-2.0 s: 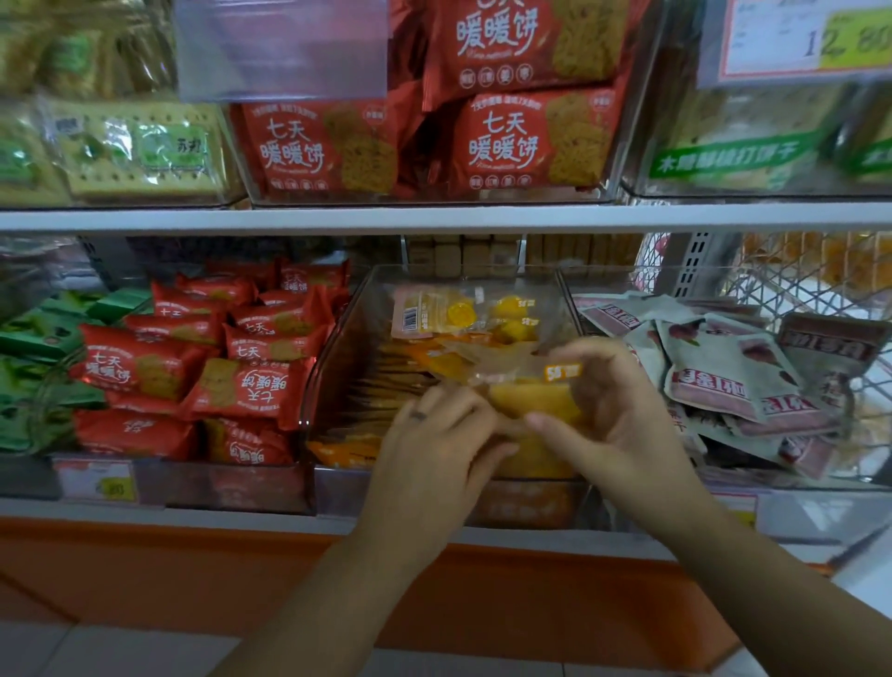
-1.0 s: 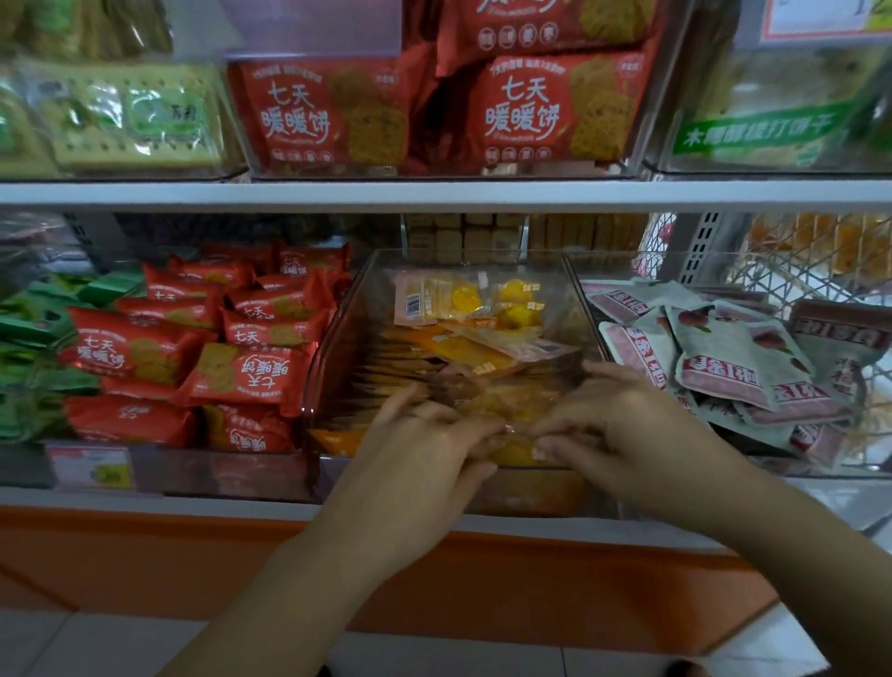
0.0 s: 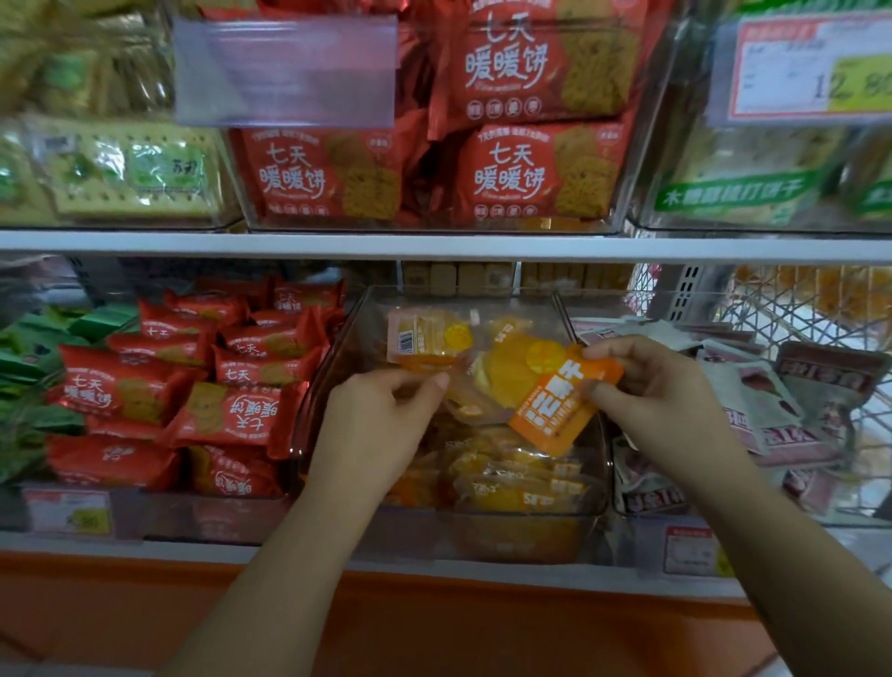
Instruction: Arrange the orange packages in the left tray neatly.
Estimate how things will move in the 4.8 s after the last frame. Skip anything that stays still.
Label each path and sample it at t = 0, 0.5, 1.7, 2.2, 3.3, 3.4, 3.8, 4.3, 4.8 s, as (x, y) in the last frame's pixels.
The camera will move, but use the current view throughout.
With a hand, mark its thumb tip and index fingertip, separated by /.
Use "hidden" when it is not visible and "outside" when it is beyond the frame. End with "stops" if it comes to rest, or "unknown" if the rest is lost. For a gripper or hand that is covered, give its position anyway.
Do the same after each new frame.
orange dried mango packet: (541, 388) (533, 396) (420, 385) (497, 458) (516, 446) (516, 446) (516, 446) hidden hidden
orange dried mango packet: (467, 398) (441, 342) (447, 367) (489, 453) hidden hidden hidden hidden hidden
orange dried mango packet: hidden hidden hidden hidden (480, 381) (473, 381) (458, 362) (461, 370) (530, 340)
left hand: (441, 373)/(440, 376) (392, 350)/(373, 305) (392, 388)/(390, 337) (491, 465)/(503, 398) (466, 418)/(477, 374) (466, 431)/(471, 385) (440, 413)/(441, 372) (426, 367)/(436, 346) (380, 372)/(405, 371)
right hand: (577, 379)/(577, 357) (571, 379)/(582, 361) (552, 521)/(555, 482) (547, 487)/(554, 480) (519, 388)/(490, 354) (506, 394)/(473, 360) (492, 347)/(477, 352) (493, 358)/(476, 336) (535, 337)/(539, 313)

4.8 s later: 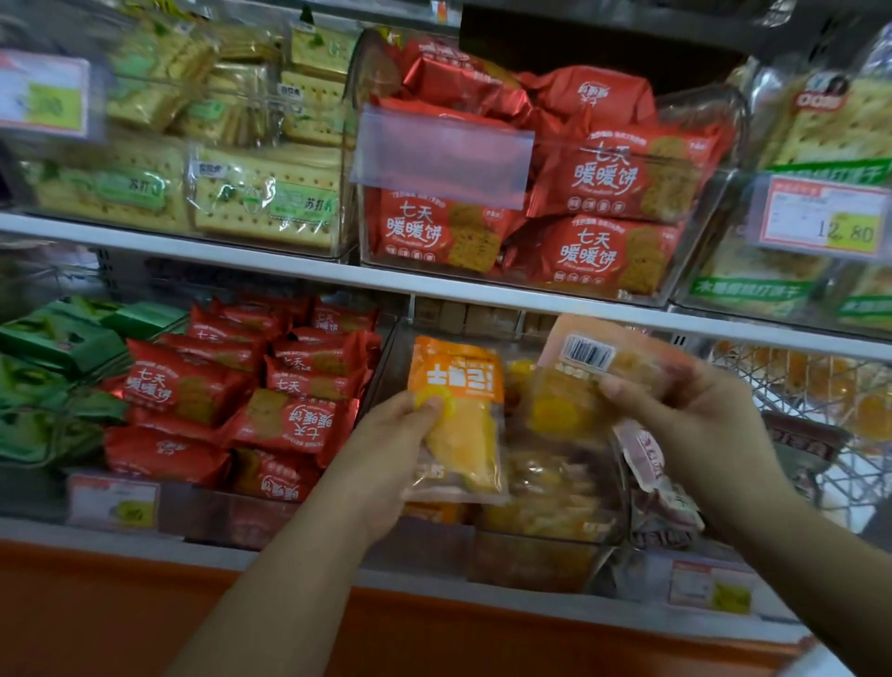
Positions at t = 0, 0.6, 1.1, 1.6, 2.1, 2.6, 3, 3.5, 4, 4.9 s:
orange dried mango packet: (592, 384) (499, 467) (508, 424) (455, 400) (605, 381) (555, 374) (536, 370) (526, 374) (525, 379) hidden
orange dried mango packet: (457, 416) (470, 385) (436, 369) (436, 407) (594, 387) (549, 378) (532, 376) (522, 380) (522, 384) hidden
bunch of orange mango packets: hidden hidden hidden hidden (460, 368) (445, 357) (432, 354) (436, 359) (444, 359) (483, 377)
left hand: (442, 397)/(464, 399) (485, 439)/(492, 401) (451, 380)/(469, 377) (456, 377)/(458, 361) (458, 372)/(454, 341) (498, 401)/(509, 370) (489, 396)/(494, 372) (458, 393)/(508, 364) (502, 388)/(499, 384) (463, 348)/(468, 344)
right hand: (598, 382)/(602, 363) (544, 445)/(510, 366) (525, 436)/(548, 431) (503, 417)/(520, 387) (607, 400)/(620, 380) (582, 386)/(572, 361) (562, 359)/(542, 335) (560, 374)/(535, 337) (560, 377)/(531, 349) (525, 382)/(532, 378)

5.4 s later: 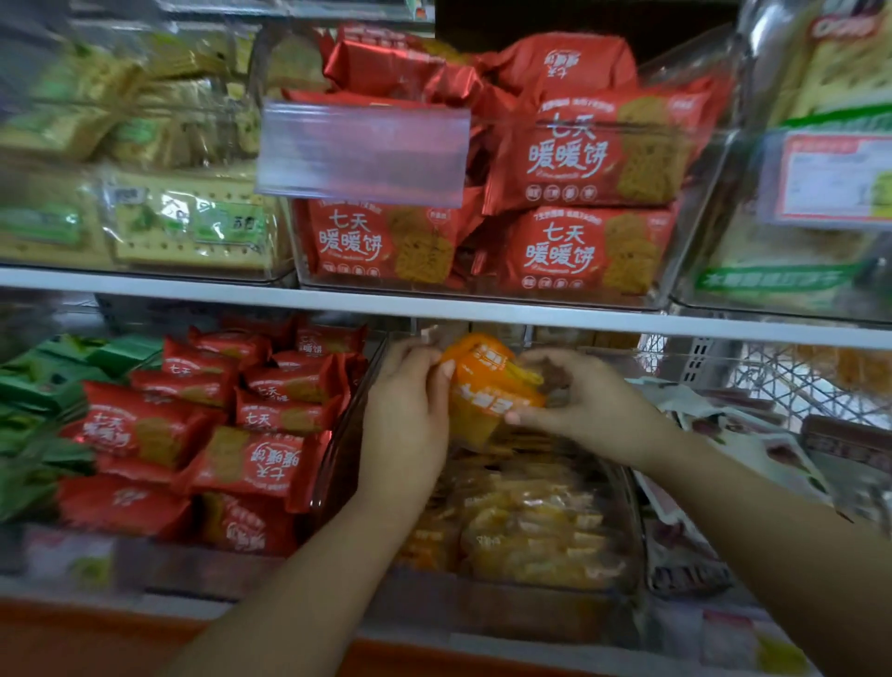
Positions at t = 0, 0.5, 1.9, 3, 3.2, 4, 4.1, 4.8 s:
bunch of orange mango packets: (488, 384) (522, 426) (518, 455) (510, 441) (530, 430) (556, 493) (556, 499) (495, 496)
left hand: (442, 360)/(449, 363) (423, 393)/(442, 366) (485, 416)/(473, 395) (423, 392)/(433, 386) (421, 382)/(445, 373) (587, 536)/(564, 397) (575, 529)/(556, 390) (530, 534)/(506, 388)
right hand: (501, 419)/(505, 360) (580, 425)/(599, 408) (545, 416)/(569, 407) (538, 449)/(527, 415) (571, 439)/(556, 411) (540, 511)/(522, 401) (545, 518)/(535, 397) (507, 524)/(477, 447)

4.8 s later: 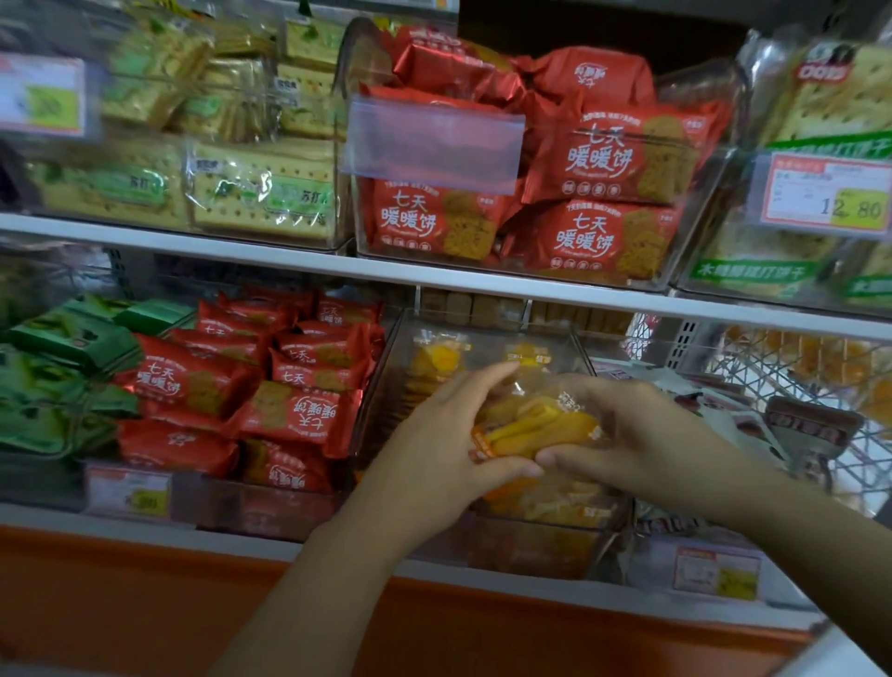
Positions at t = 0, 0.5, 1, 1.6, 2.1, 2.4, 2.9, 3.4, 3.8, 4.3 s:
bunch of orange mango packets: (537, 422) (450, 341) (441, 356) (434, 370) (444, 364) stops
orange dried mango packet: hidden hidden hidden hidden (486, 388) (470, 390) (496, 378) (460, 393) (476, 361) (433, 343)
left hand: (547, 468)/(531, 351) (386, 399)/(392, 370) (377, 385)/(388, 363) (375, 395)/(387, 376) (374, 391)/(392, 372) (384, 391)/(400, 370) (408, 378)/(421, 355) (452, 382)/(398, 299) (391, 362)/(405, 315) (353, 371)/(377, 339)
right hand: (532, 457)/(507, 396) (464, 349)/(469, 316) (439, 359)/(432, 318) (421, 366)/(410, 356) (483, 391)/(477, 382) (487, 375)/(483, 380) (511, 355)/(507, 376) (495, 400)/(499, 321) (499, 367)/(497, 351) (459, 333)/(441, 309)

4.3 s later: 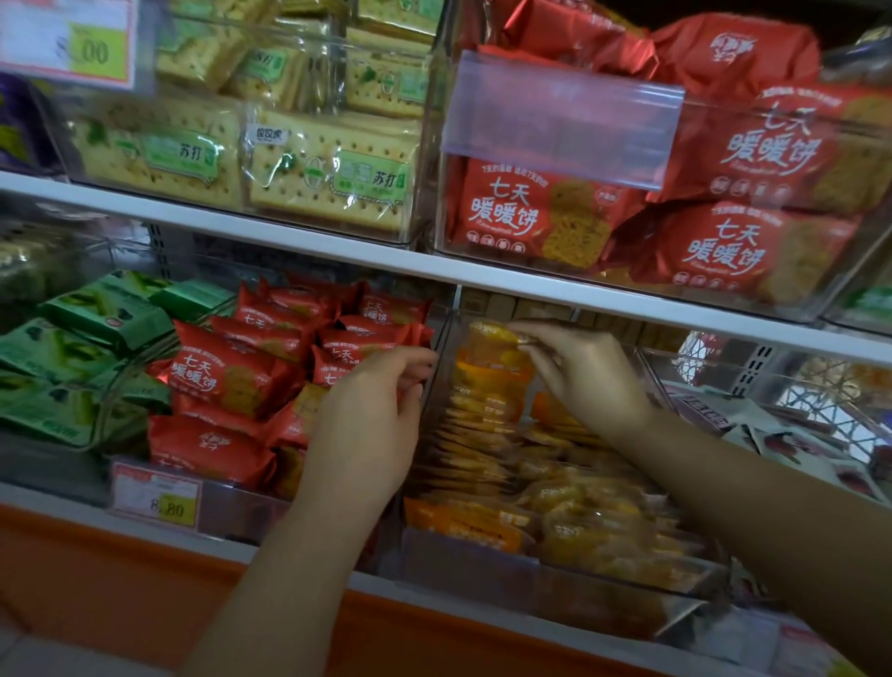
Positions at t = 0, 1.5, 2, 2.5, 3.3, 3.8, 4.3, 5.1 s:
orange dried mango packet: (470, 525) (470, 525) (470, 525) (470, 525) (470, 525) (470, 525) (475, 512) (453, 473)
left hand: (407, 382)/(436, 347) (446, 399)/(471, 370) (457, 402)/(483, 376) (580, 498)/(579, 467) (591, 505)/(578, 468) (616, 524)/(606, 476) (482, 535)/(488, 510) (426, 434)/(432, 442)
right hand: (524, 345)/(506, 317) (553, 400)/(540, 395) (587, 438)/(553, 423) (688, 568)/(660, 528) (645, 569)/(660, 535) (692, 592)/(652, 537) (552, 573)/(527, 543) (530, 527)/(533, 532)

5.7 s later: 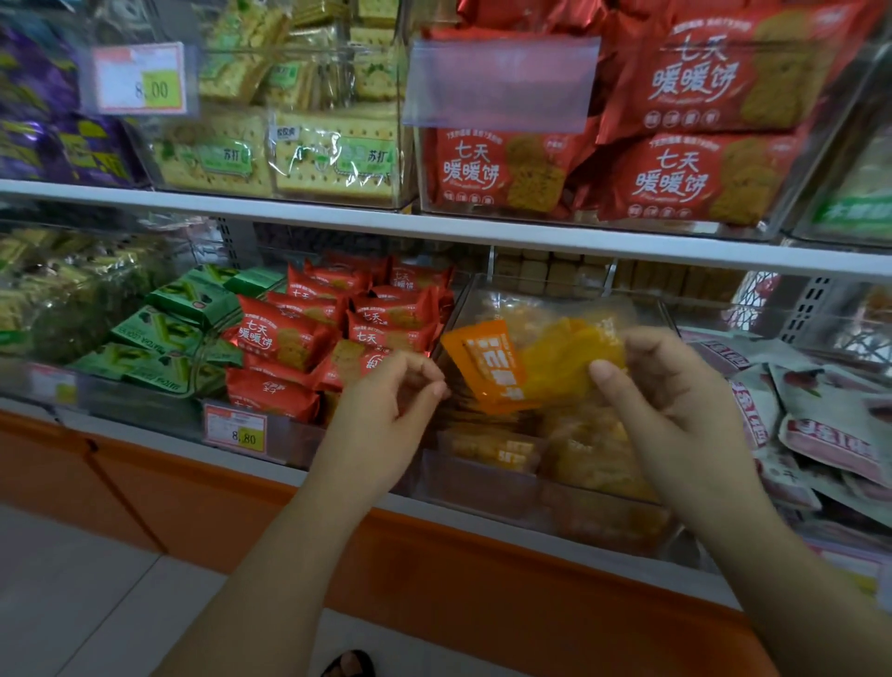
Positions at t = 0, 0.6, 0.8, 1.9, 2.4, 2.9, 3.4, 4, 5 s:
orange dried mango packet: (537, 363) (502, 428) (480, 435) hidden hidden hidden hidden hidden hidden
left hand: (441, 382)/(449, 383) (462, 443)/(460, 411) (461, 438)/(458, 358) (591, 462)/(590, 416) (596, 424)/(596, 428) (627, 440)/(622, 454) (591, 463)/(647, 433) (575, 409)/(582, 398) (632, 394)/(637, 405)
right hand: (587, 361)/(585, 350) (511, 422)/(502, 392) (500, 425)/(490, 416) (696, 497)/(681, 483) (671, 509)/(690, 494) (684, 493)/(696, 495) (681, 520)/(669, 499) (675, 471)/(658, 460) (676, 489)/(641, 443)

